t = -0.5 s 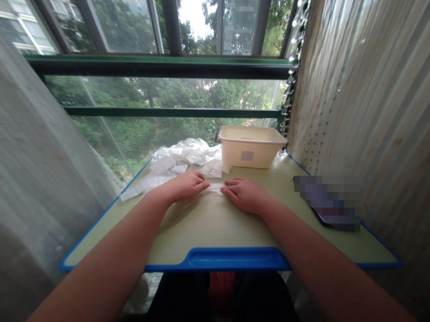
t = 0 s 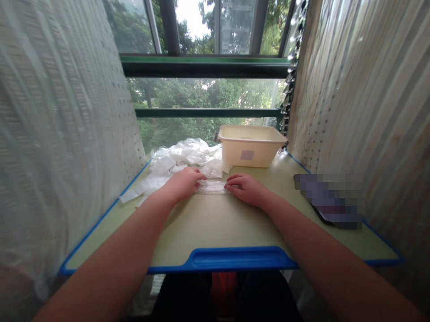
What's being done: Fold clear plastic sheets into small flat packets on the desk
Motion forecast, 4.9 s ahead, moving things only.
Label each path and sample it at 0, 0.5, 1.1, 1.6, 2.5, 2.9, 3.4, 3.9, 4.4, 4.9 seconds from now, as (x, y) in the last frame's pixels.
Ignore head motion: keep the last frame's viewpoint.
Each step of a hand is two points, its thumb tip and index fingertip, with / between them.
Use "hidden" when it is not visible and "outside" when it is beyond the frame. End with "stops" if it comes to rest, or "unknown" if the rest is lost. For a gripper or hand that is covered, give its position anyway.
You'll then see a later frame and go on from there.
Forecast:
clear plastic sheet: (214, 187) (220, 189) (224, 190) (224, 193) (224, 195) (223, 202) (226, 173) (221, 191) (223, 193) (224, 193)
left hand: (199, 183)/(208, 180) (212, 191)/(220, 188) (220, 205)/(226, 190) (222, 212)/(223, 192) (218, 201)/(219, 199) (215, 205)/(224, 195) (213, 166)/(213, 174) (224, 191)/(221, 195) (224, 187)/(223, 193) (225, 185)/(224, 191)
right hand: (228, 187)/(224, 189) (229, 190)/(225, 188) (225, 190)/(221, 171) (227, 198)/(228, 183) (231, 186)/(229, 186) (230, 204)/(231, 197) (229, 176)/(232, 180) (232, 173)/(232, 170) (229, 176)/(231, 165) (229, 176)/(230, 167)

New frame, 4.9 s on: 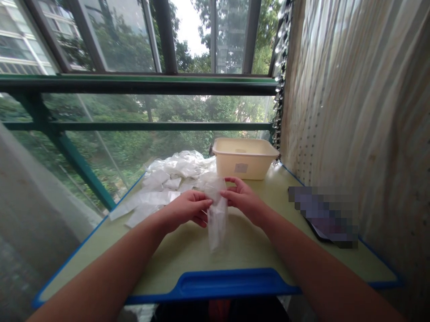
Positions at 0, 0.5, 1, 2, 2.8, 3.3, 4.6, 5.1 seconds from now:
clear plastic sheet: (216, 209) (216, 205) (216, 207) (220, 225) (220, 212) (216, 222) (214, 193) (211, 190)
left hand: (217, 201)/(217, 207) (218, 213)/(214, 216) (215, 212)/(213, 216) (216, 203)/(218, 208) (211, 192)/(212, 200) (213, 195)/(218, 201) (200, 183)/(200, 185) (193, 184)/(193, 183)
right hand: (221, 192)/(223, 182) (220, 197)/(221, 188) (224, 214)/(223, 205) (221, 203)/(218, 184) (226, 191)/(224, 186) (223, 202)/(217, 200) (221, 205)/(224, 209) (220, 207)/(219, 205)

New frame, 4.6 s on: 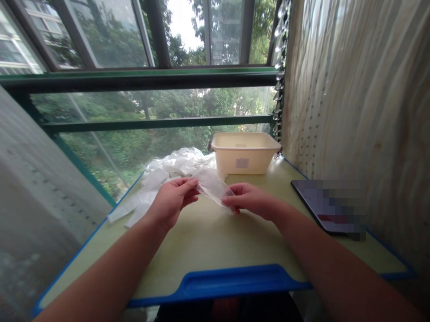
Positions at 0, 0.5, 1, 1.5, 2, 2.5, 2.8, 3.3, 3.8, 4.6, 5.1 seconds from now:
clear plastic sheet: (215, 190) (211, 187) (215, 195) (215, 213) (222, 215) (219, 195) (217, 191) (228, 171) (223, 177) (220, 176) (216, 177)
left hand: (200, 180)/(199, 182) (193, 181)/(193, 179) (198, 186)/(199, 185) (206, 200)/(202, 206) (210, 195)/(205, 200) (203, 184)/(203, 187) (200, 176)/(200, 183) (223, 200)/(225, 199) (216, 193)/(214, 190) (212, 183)/(200, 179) (221, 192)/(216, 187)
right hand: (222, 202)/(225, 205) (222, 203)/(221, 201) (224, 197)/(220, 197) (226, 225)/(218, 220) (225, 202)/(223, 198) (221, 205)/(217, 206) (219, 198)/(216, 199) (230, 176)/(224, 177) (224, 181)/(215, 181) (221, 182)/(216, 181) (217, 187)/(214, 186)

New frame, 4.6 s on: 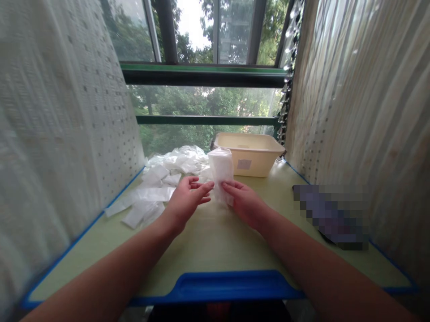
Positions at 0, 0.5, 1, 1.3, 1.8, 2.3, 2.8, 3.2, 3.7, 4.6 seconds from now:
clear plastic sheet: (222, 176) (217, 177) (215, 182) (213, 180) (216, 186) (218, 188) (214, 192) (213, 203) (213, 203) (212, 209)
left hand: (213, 183)/(201, 179) (222, 193)/(217, 188) (217, 195)/(217, 182) (217, 195)/(215, 181) (217, 197)/(206, 174) (212, 198)/(219, 195) (209, 207)/(217, 206) (206, 225)/(216, 221) (216, 234)/(219, 219) (207, 251)/(214, 224)
right hand: (223, 183)/(218, 182) (219, 187)/(215, 186) (224, 182)/(218, 178) (220, 205)/(214, 191) (229, 195)/(222, 198) (229, 194)/(221, 195) (225, 202)/(220, 202) (223, 224)/(223, 224) (225, 220)/(221, 220) (220, 221)/(213, 204)

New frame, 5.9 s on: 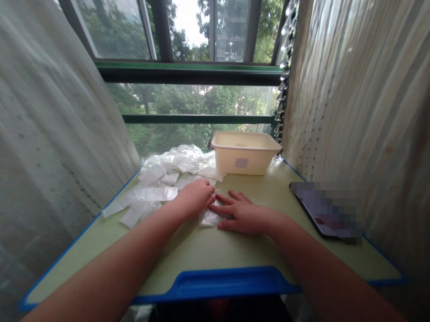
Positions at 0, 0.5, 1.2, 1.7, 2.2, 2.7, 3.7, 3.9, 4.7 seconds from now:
clear plastic sheet: (210, 214) (215, 214) (216, 217) (216, 217) (215, 217) (212, 221) (213, 222) stops
left hand: (214, 197)/(212, 198) (212, 192)/(213, 191) (217, 201)/(215, 202) (212, 198)/(212, 200) (215, 197)/(217, 199) (215, 198)/(222, 185) (215, 244)/(217, 206) (214, 243)/(217, 205) (214, 231)/(216, 205)
right hand: (219, 228)/(210, 208) (223, 232)/(213, 213) (227, 234)/(214, 215) (226, 233)/(213, 215) (231, 237)/(214, 217) (204, 233)/(214, 203) (207, 242)/(214, 203) (207, 241)/(215, 203) (216, 263)/(211, 222)

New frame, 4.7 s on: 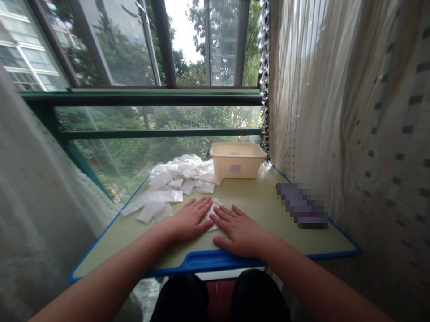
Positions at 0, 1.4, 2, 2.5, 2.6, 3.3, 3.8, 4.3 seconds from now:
clear plastic sheet: (213, 217) (210, 214) (214, 213) (218, 215) (218, 215) (215, 213) (213, 209) (207, 191)
left hand: (213, 222)/(215, 203) (211, 234)/(202, 197) (211, 218)/(206, 200) (214, 215)/(216, 208) (215, 217)/(214, 208) (208, 198)/(210, 202) (207, 194)/(207, 197) (196, 183)/(197, 184)
right hand: (216, 242)/(211, 215) (213, 220)/(215, 199) (220, 205)/(218, 194) (223, 207)/(228, 205) (223, 208)/(230, 206) (217, 202)/(223, 200) (217, 203)/(220, 207) (214, 199)/(217, 207)

